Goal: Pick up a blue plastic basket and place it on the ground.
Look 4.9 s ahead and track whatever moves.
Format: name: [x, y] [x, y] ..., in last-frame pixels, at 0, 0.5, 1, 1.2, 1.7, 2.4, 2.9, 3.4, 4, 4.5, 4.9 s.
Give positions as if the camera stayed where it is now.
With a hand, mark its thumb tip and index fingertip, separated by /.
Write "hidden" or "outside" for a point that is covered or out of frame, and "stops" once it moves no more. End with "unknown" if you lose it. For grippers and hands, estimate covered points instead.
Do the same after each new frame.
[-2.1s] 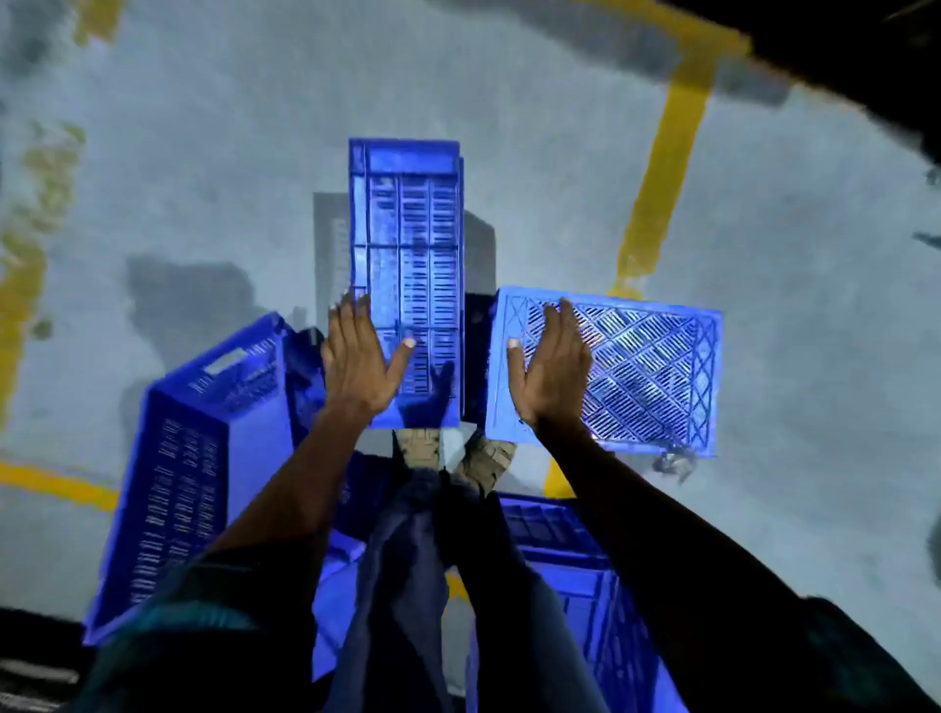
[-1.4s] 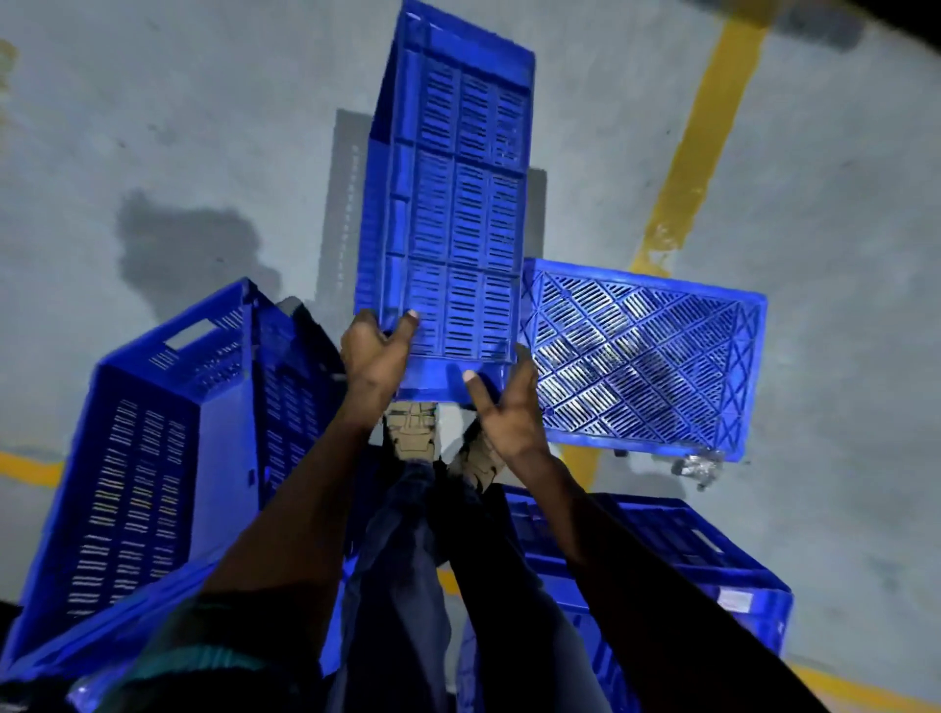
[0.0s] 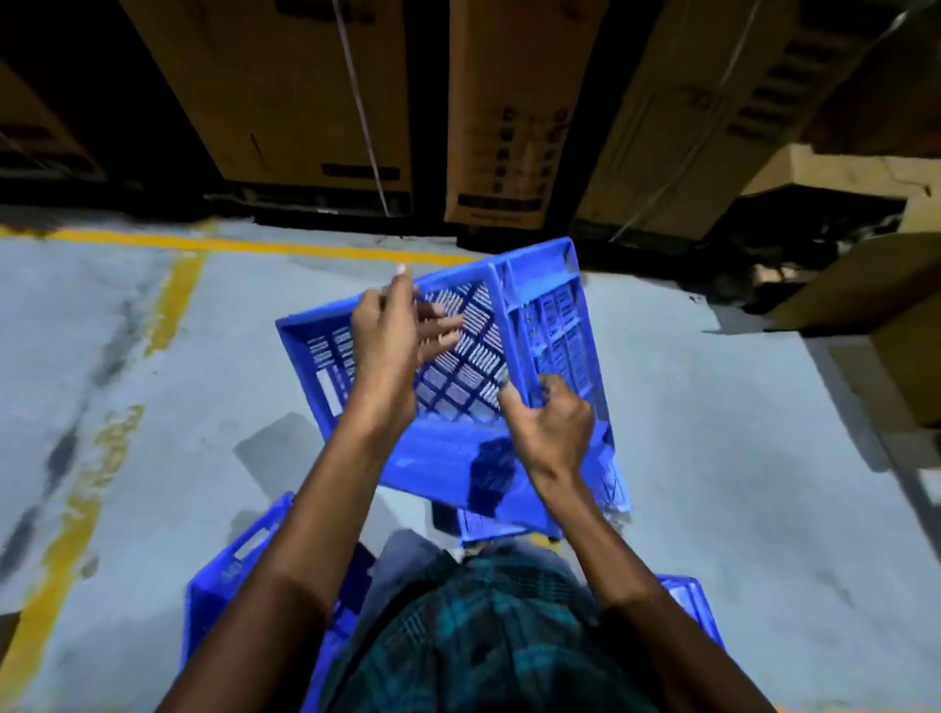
blue plastic basket: [456, 382] [492, 318] [399, 279] [383, 276] [388, 261] [424, 206] [439, 228] [445, 291] [444, 307] stops
left hand: [404, 269]/[419, 293] [335, 326]/[330, 333] [269, 308]/[269, 326] [249, 306]/[268, 323] [224, 257]/[232, 273] [273, 146]/[270, 157] [337, 174]/[330, 180] [381, 253]/[367, 265] [390, 277]/[378, 281] [420, 259]/[409, 264] [436, 222]/[434, 226]
right hand: [509, 379]/[528, 399] [525, 298]/[552, 332] [433, 195]/[454, 231] [418, 177]/[445, 214] [486, 186]/[501, 206] [541, 157]/[540, 167] [517, 190]/[523, 200] [505, 257]/[511, 264] [493, 282]/[500, 282] [478, 256]/[493, 264] [472, 246]/[492, 251]

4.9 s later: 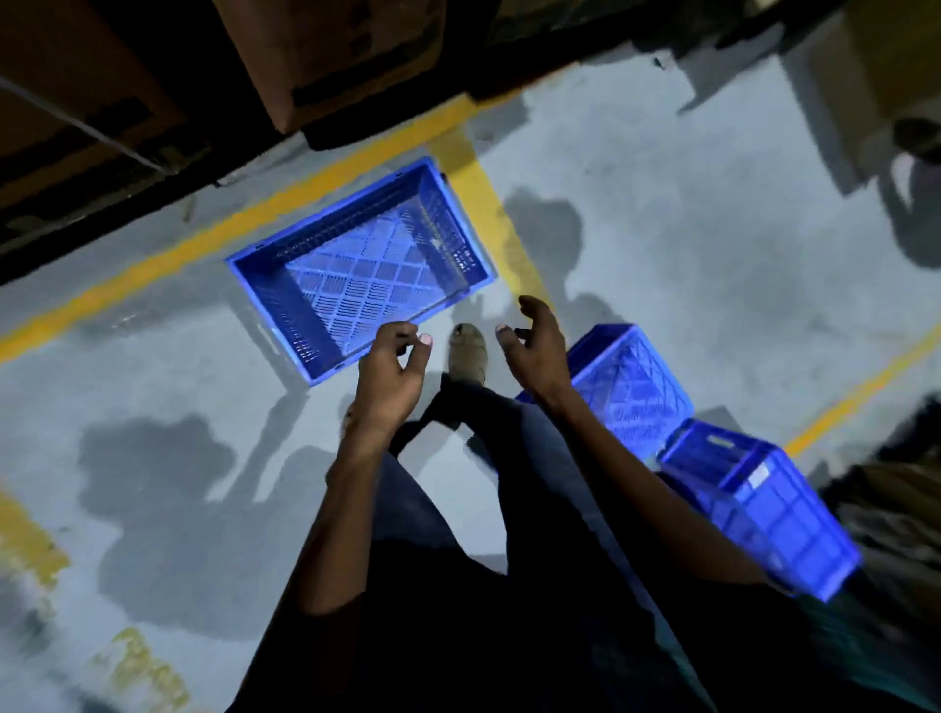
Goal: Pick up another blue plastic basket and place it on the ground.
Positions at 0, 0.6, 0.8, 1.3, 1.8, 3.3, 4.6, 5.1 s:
blue plastic basket: [617, 394] [617, 394] [617, 394] [617, 394] [586, 402] [557, 480] [655, 508] [717, 394]
left hand: [426, 339]/[418, 337] [480, 434]/[478, 428] [515, 441]/[510, 434] [527, 473]/[516, 464] [535, 455]/[511, 441] [565, 466]/[550, 435] [551, 524]/[526, 435] [576, 432]/[486, 377]
right hand: [501, 330]/[521, 303] [571, 530]/[589, 521] [583, 542]/[596, 539] [573, 522]/[579, 525] [577, 507]/[567, 509] [540, 527]/[559, 521] outside outside

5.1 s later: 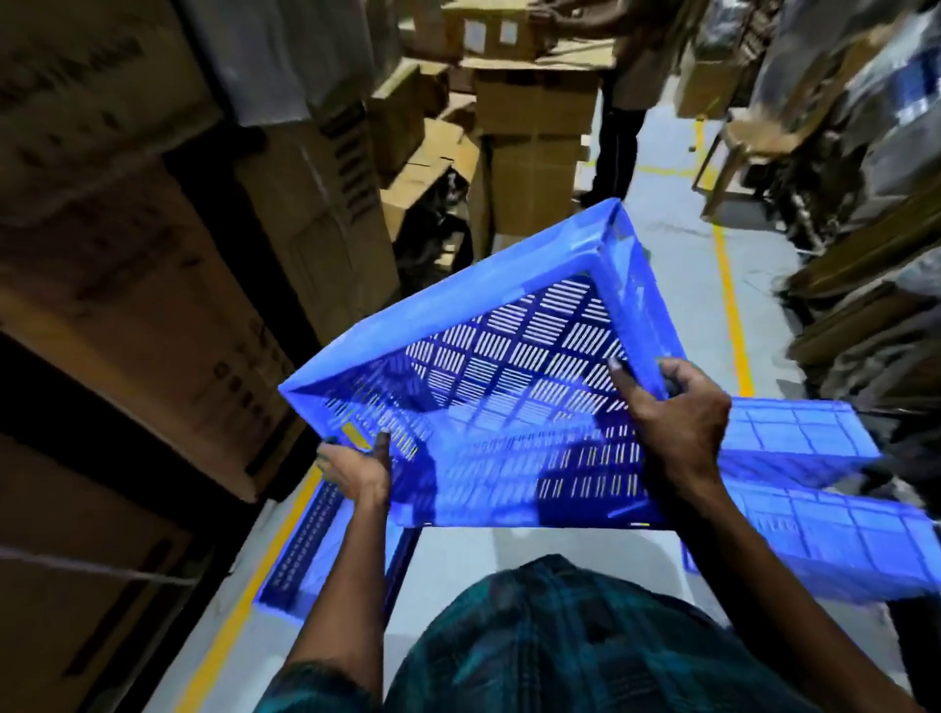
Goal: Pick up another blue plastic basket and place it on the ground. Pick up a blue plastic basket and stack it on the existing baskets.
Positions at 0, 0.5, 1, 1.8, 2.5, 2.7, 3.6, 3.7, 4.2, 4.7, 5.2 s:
blue plastic basket: [500, 390] [418, 401] [305, 436] [313, 486] [340, 510] [337, 508] [332, 516] stops
left hand: [388, 436]/[340, 449] [307, 503]/[300, 533] [213, 551]/[211, 579] [243, 589]/[261, 605] [285, 582]/[284, 599] [282, 581]/[277, 605] [326, 625]/[324, 633] [324, 628]/[323, 633] [329, 591]/[318, 622] [366, 506]/[358, 505] [460, 478]/[457, 472]
right hand: [612, 359]/[631, 375] [533, 331]/[561, 331] [367, 321]/[394, 327] [331, 385]/[345, 389] [366, 432]/[370, 434] [362, 433]/[364, 432] [402, 443]/[401, 440] [406, 446]/[404, 441] [400, 449]/[411, 432] [432, 450]/[443, 435] [572, 465]/[575, 449]

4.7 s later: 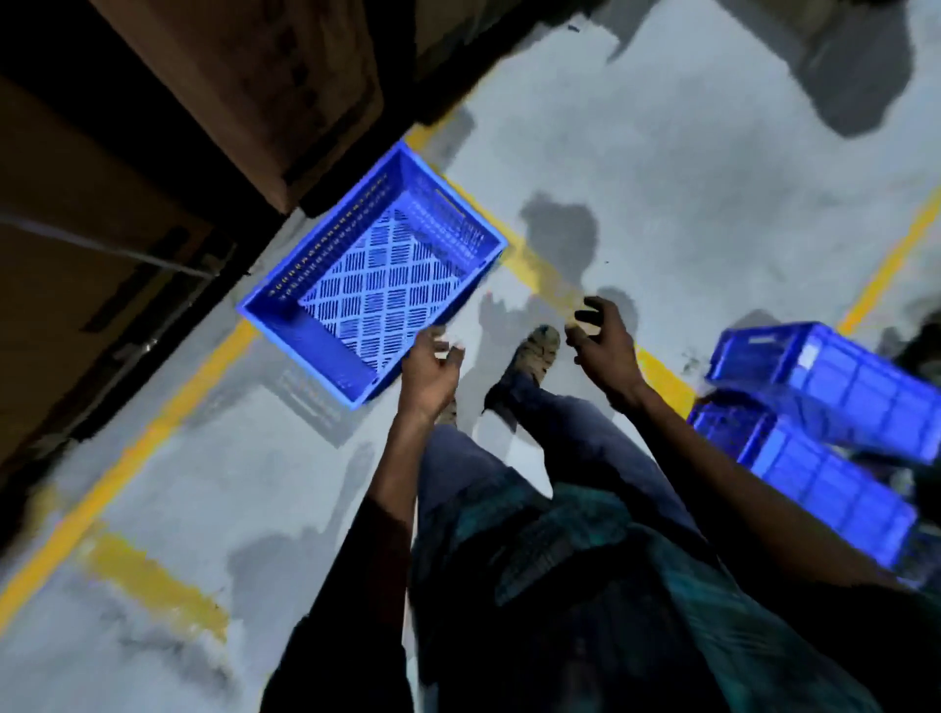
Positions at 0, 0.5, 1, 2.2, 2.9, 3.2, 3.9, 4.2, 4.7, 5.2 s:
left hand: [458, 350]/[446, 338] [619, 412]/[608, 391] [796, 512]/[778, 483] [440, 411]/[412, 411] [397, 373]/[372, 408] [383, 377]/[361, 394] [377, 392]/[359, 399] [381, 389]/[360, 399] [417, 362]/[388, 391] [517, 335]/[509, 328]
right hand: [569, 324]/[584, 301] [763, 460]/[774, 439] [932, 551]/outside [567, 296]/[555, 297] [490, 261]/[501, 257] [479, 272]/[496, 258] [471, 286]/[486, 261] [469, 283]/[487, 263] [473, 286]/[493, 270] [562, 286]/[569, 271]

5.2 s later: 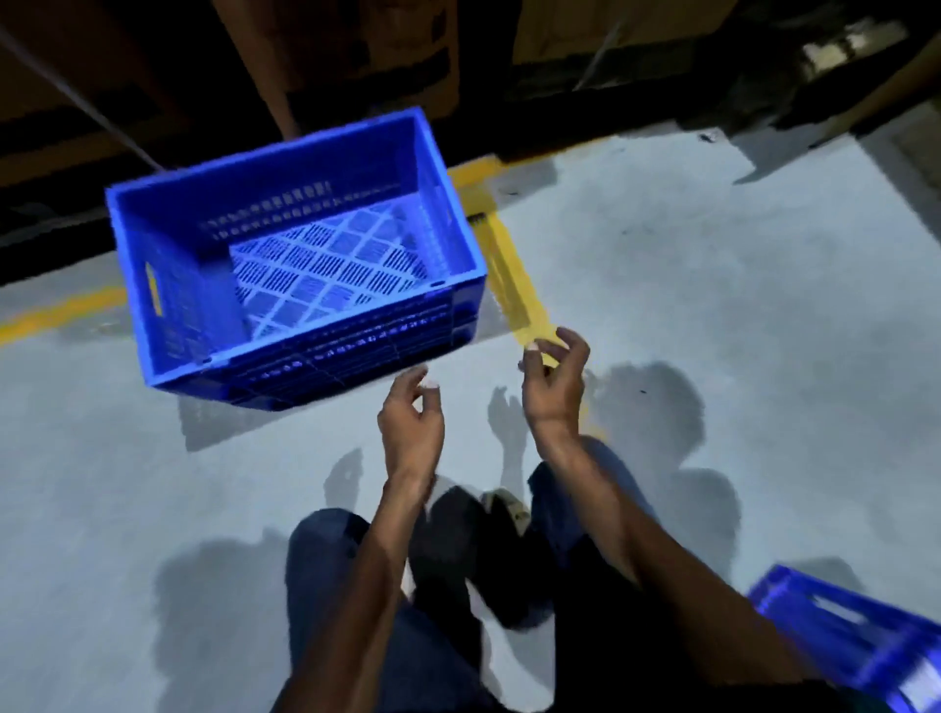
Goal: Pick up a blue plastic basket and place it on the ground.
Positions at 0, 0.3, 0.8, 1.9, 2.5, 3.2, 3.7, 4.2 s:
left hand: [429, 386]/[427, 372] [496, 442]/[503, 431] [658, 509]/[669, 496] [814, 642]/[804, 633] outside outside/[782, 599] unknown
right hand: [532, 347]/[555, 334] [667, 456]/[694, 447] outside outside outside outside outside outside

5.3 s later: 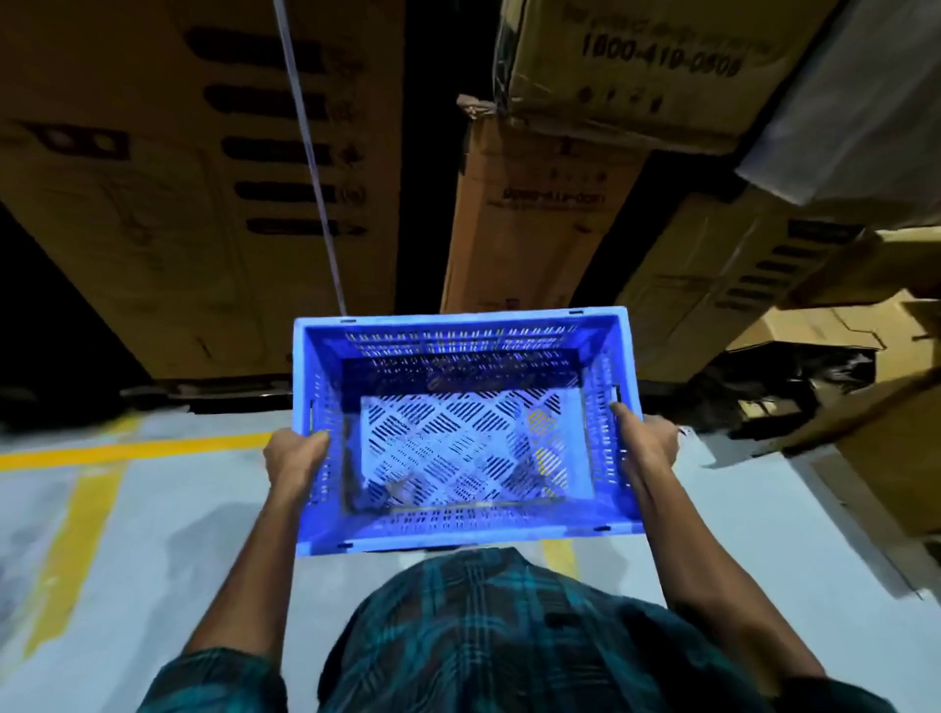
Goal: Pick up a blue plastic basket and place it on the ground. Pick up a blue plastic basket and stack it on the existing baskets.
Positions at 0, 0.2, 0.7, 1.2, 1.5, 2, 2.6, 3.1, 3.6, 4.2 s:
blue plastic basket: [468, 434] [465, 433] [463, 418] [455, 427] [455, 424] [450, 425] [451, 417] [457, 425] stops
left hand: [325, 438]/[321, 451] [331, 428]/[327, 442] [364, 413]/[361, 426] [364, 441]/[356, 447] [365, 462]/[355, 472] [358, 469]/[349, 471] [364, 477]/[361, 463] [361, 462]/[355, 461] [336, 459]/[330, 452] outside
right hand: [613, 402]/[617, 425] [596, 400]/[600, 424] [553, 416]/[562, 420] [552, 446]/[558, 439] [558, 462]/[558, 450] [562, 474]/[554, 459] [514, 470]/[513, 469] [475, 469]/[479, 466] [481, 410]/[473, 404] [388, 585]/[373, 589]

